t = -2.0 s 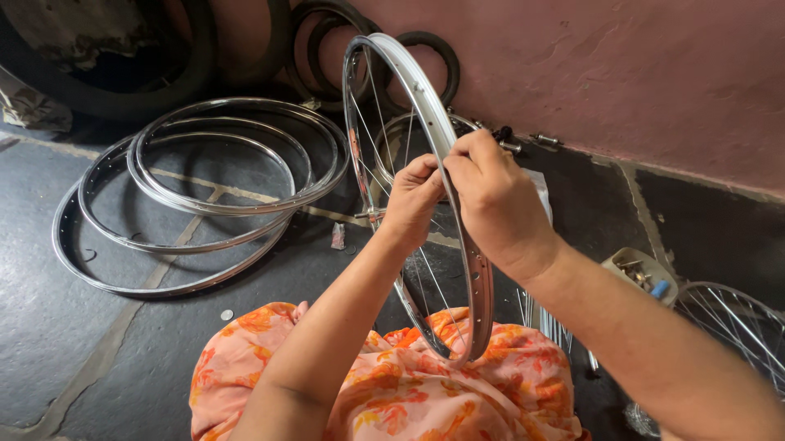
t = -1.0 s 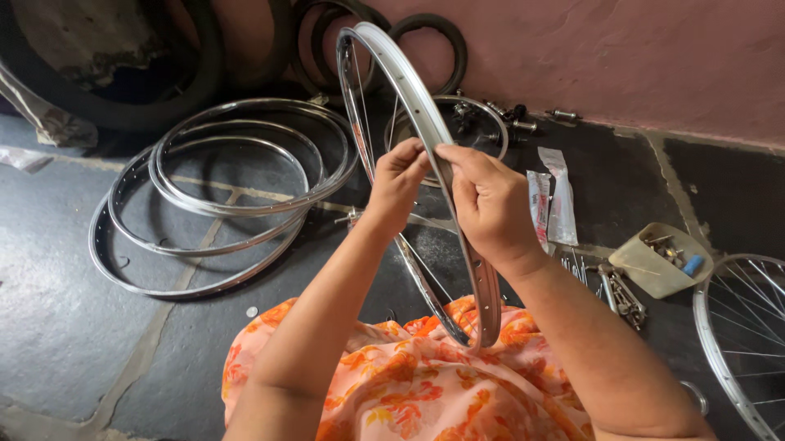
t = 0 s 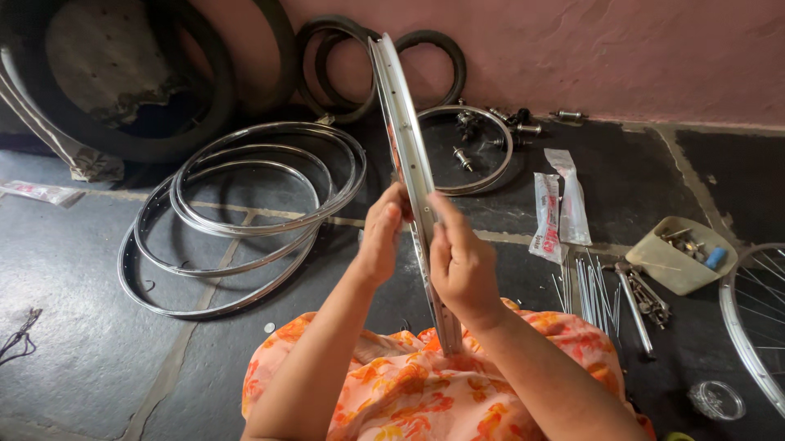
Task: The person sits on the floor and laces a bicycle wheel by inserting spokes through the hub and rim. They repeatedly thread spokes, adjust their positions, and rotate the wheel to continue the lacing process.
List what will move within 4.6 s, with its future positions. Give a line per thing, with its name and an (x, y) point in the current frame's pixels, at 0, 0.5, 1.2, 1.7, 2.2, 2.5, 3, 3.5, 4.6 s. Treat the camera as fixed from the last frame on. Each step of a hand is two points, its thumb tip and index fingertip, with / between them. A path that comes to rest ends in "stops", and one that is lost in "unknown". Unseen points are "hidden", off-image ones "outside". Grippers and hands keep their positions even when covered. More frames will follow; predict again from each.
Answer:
partly laced silver bicycle wheel: (413, 194) (418, 198) (400, 188) (406, 196) (432, 193) (434, 193) (432, 195) (430, 194) (449, 192)
left hand: (395, 209)/(425, 200) (428, 239)/(437, 230) (395, 279)/(411, 286) (399, 288)/(416, 296) (414, 285)/(435, 260) (418, 288)/(428, 233) (419, 290)/(433, 241) (420, 295)/(440, 260) (421, 305)/(449, 251)
right hand: (440, 228)/(443, 195) (440, 267)/(461, 228) (441, 200)/(434, 215) (446, 212)/(444, 228) (442, 285)/(446, 268) (420, 285)/(422, 276) (434, 286)/(437, 276) (431, 288)/(432, 286) (440, 291)/(443, 273)

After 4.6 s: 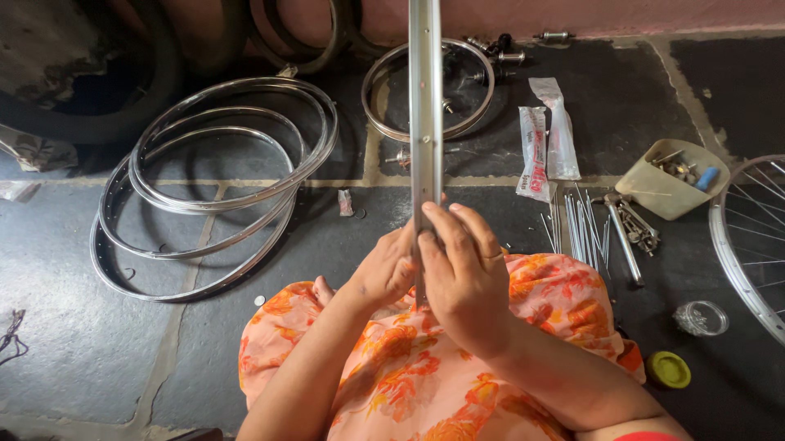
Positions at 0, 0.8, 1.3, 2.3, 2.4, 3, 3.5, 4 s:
partly laced silver bicycle wheel: (426, 141) (432, 143) (437, 145) (433, 136) (433, 132) (459, 126) (415, 126) (388, 144)
left hand: (408, 263)/(434, 203) (449, 284)/(463, 237) (446, 275)/(460, 228) (438, 262)/(452, 208) (438, 255)/(452, 208) (475, 161)/(490, 137) (448, 139)/(449, 155) (424, 158)/(427, 169)
right hand: (425, 247)/(426, 228) (459, 252)/(452, 236) (458, 252)/(452, 235) (441, 291)/(437, 276) (432, 291)/(432, 281) (515, 238)/(505, 248) (540, 230)/(521, 239) (495, 276)/(485, 272)

